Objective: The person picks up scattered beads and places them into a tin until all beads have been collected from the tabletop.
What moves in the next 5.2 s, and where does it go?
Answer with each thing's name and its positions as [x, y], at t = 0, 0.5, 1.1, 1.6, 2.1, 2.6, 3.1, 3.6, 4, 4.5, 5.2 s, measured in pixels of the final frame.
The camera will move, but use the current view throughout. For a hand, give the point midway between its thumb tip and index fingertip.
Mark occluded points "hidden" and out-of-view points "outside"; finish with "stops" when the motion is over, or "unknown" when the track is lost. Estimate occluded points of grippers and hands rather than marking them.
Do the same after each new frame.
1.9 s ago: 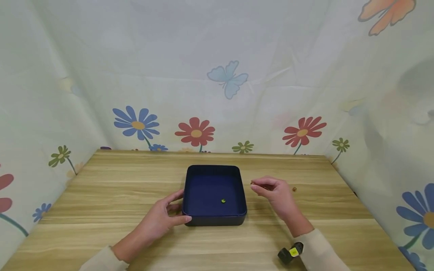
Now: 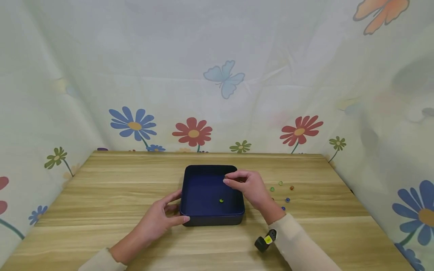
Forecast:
red glass bead: [225, 178] [219, 176] [212, 177] [207, 181] hidden hidden hidden hidden hidden hidden hidden
right hand: [220, 178] [214, 177] [206, 178] [201, 181] [200, 184] [201, 187] [202, 188] [202, 188] [202, 188] [202, 187] [204, 181]

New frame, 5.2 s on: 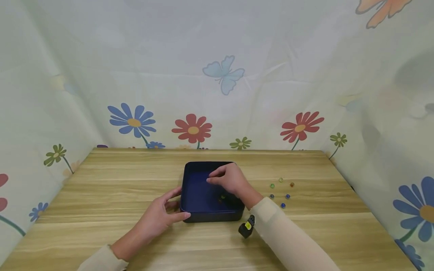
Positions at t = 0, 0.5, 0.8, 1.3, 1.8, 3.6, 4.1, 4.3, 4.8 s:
right hand: [204, 178] [211, 176] [218, 174] [231, 173] [246, 171] [285, 172] [286, 176] [286, 178] [285, 180]

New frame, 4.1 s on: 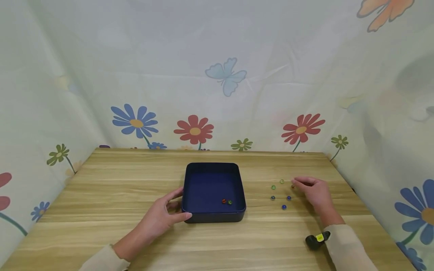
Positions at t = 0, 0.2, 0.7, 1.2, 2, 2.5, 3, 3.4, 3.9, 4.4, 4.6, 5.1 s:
amber glass bead: [293, 186] [293, 186] [293, 187] [293, 187] [292, 187] [292, 187] [292, 187] [293, 185] [292, 183] [288, 181] [286, 180] [281, 177]
right hand: [287, 178] [287, 180] [286, 182] [286, 183] [286, 185] [287, 185] [287, 184] [287, 184] [285, 181] [280, 180] [278, 180] [274, 177]

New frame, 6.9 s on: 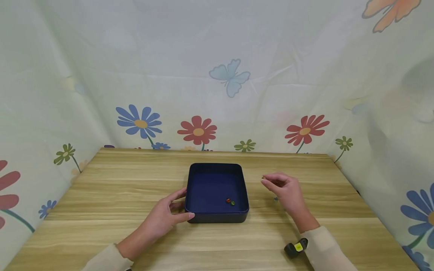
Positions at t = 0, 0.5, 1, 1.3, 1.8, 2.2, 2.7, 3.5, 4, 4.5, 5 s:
amber glass bead: [263, 177] [261, 176] [256, 176] [254, 176] [251, 176] [247, 175] [242, 174] [235, 171] [230, 170] [226, 170] [221, 170]
right hand: [257, 177] [255, 177] [251, 177] [249, 177] [245, 176] [241, 176] [237, 175] [230, 172] [226, 171] [221, 171] [216, 172]

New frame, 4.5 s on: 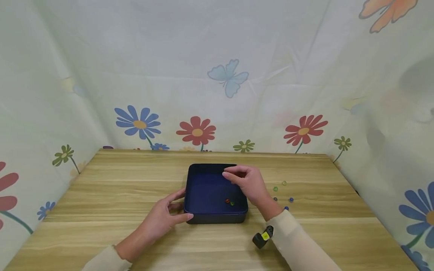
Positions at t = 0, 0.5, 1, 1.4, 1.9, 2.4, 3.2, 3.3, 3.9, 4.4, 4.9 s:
amber glass bead: [224, 170] [219, 170] [212, 173] [210, 175] [208, 180] hidden hidden hidden hidden [239, 204] [239, 204]
right hand: [220, 171] [214, 172] [207, 174] [205, 175] [203, 180] [204, 184] [205, 186] [205, 186] [205, 186] [205, 185] [207, 179]

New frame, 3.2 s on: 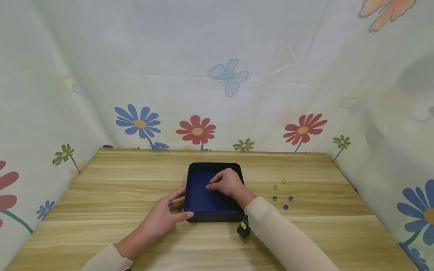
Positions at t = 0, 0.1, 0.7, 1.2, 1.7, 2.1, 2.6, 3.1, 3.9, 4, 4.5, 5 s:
right hand: [205, 185] [205, 185] [205, 185] [205, 183] [207, 178] [217, 173] [230, 173] [245, 173] [263, 180] [265, 181] [273, 189] [276, 194]

